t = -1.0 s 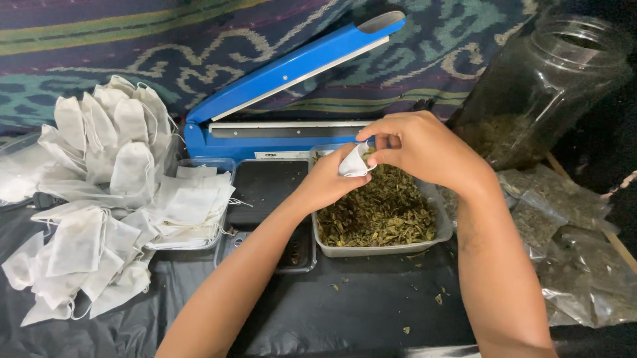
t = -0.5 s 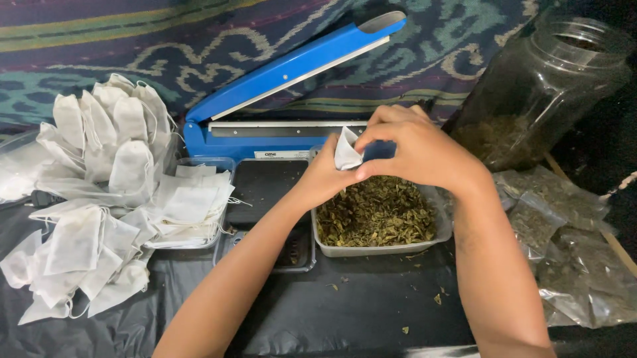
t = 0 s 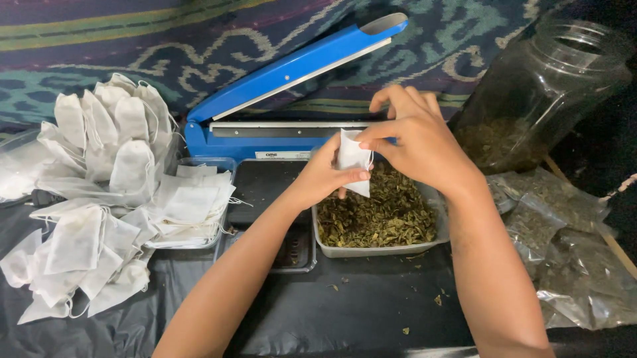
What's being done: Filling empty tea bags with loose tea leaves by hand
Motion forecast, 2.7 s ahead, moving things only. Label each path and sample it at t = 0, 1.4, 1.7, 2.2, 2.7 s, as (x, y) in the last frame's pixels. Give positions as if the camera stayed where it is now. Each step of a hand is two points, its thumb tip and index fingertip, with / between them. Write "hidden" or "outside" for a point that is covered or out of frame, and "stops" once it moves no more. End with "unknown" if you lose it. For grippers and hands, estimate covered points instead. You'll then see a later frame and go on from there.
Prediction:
white drawstring tea bag: (354, 162) (346, 142) (291, 147) (268, 191) (271, 194)
left hand: (369, 176)/(363, 143) (347, 135)/(340, 136) (276, 143)/(275, 138) (273, 195)/(266, 170) (266, 212)/(269, 188)
right hand: (365, 145)/(365, 148) (368, 132)/(379, 133) (370, 128)/(380, 134) (369, 129)/(379, 136) (365, 132)/(376, 142)

